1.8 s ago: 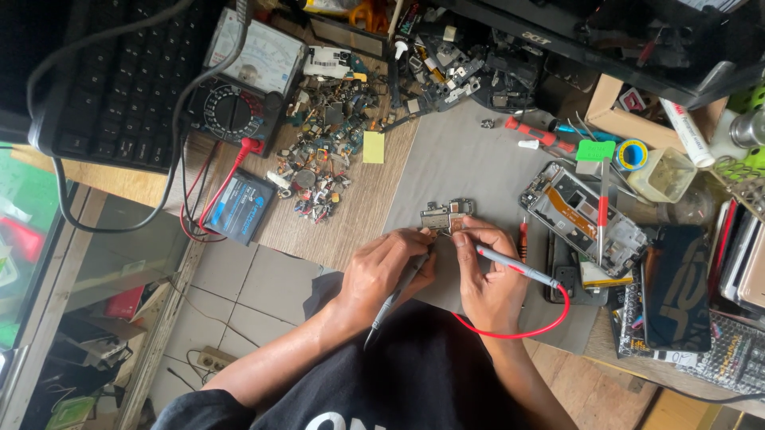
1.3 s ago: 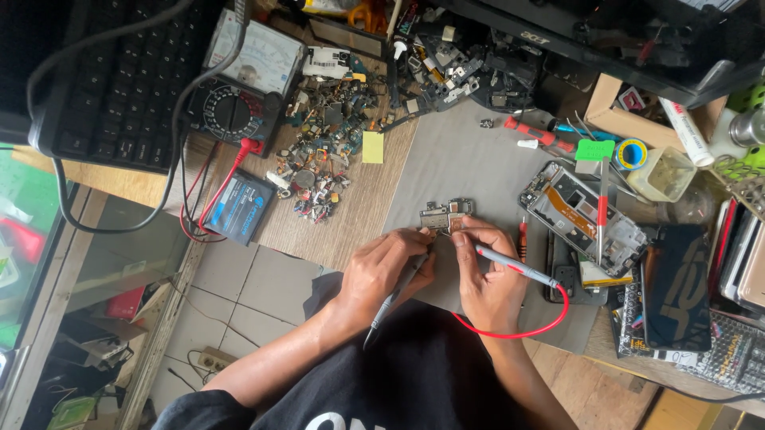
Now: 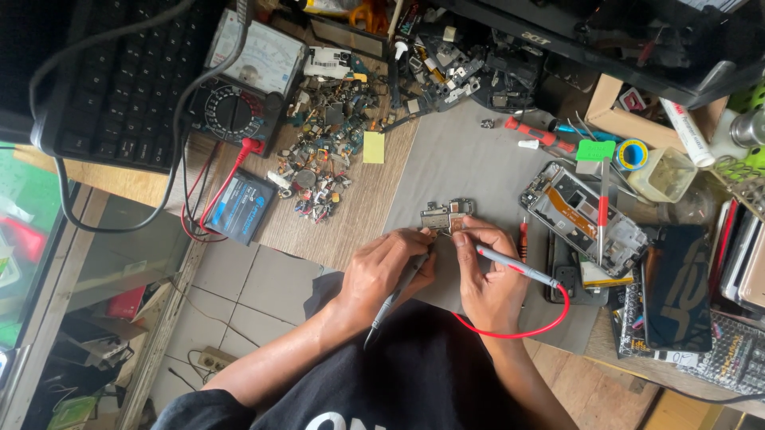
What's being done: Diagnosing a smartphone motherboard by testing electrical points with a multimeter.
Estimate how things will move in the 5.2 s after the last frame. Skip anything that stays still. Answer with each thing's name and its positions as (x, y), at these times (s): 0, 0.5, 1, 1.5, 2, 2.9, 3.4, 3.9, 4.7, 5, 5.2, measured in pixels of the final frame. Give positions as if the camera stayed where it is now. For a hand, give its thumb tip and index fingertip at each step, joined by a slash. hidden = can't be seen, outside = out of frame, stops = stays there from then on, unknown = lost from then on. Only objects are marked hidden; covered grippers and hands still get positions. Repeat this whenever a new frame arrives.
gray multimeter probe with red lead: (512, 264) (512, 264) (514, 265) (512, 267) (512, 268) (485, 291) (497, 281) stops
right hand: (457, 233)/(459, 237) (457, 232)/(459, 235) (458, 232)/(460, 237) (461, 235)/(462, 238) (461, 236)/(464, 237) (455, 259)/(460, 253) (465, 254)/(472, 246) stops

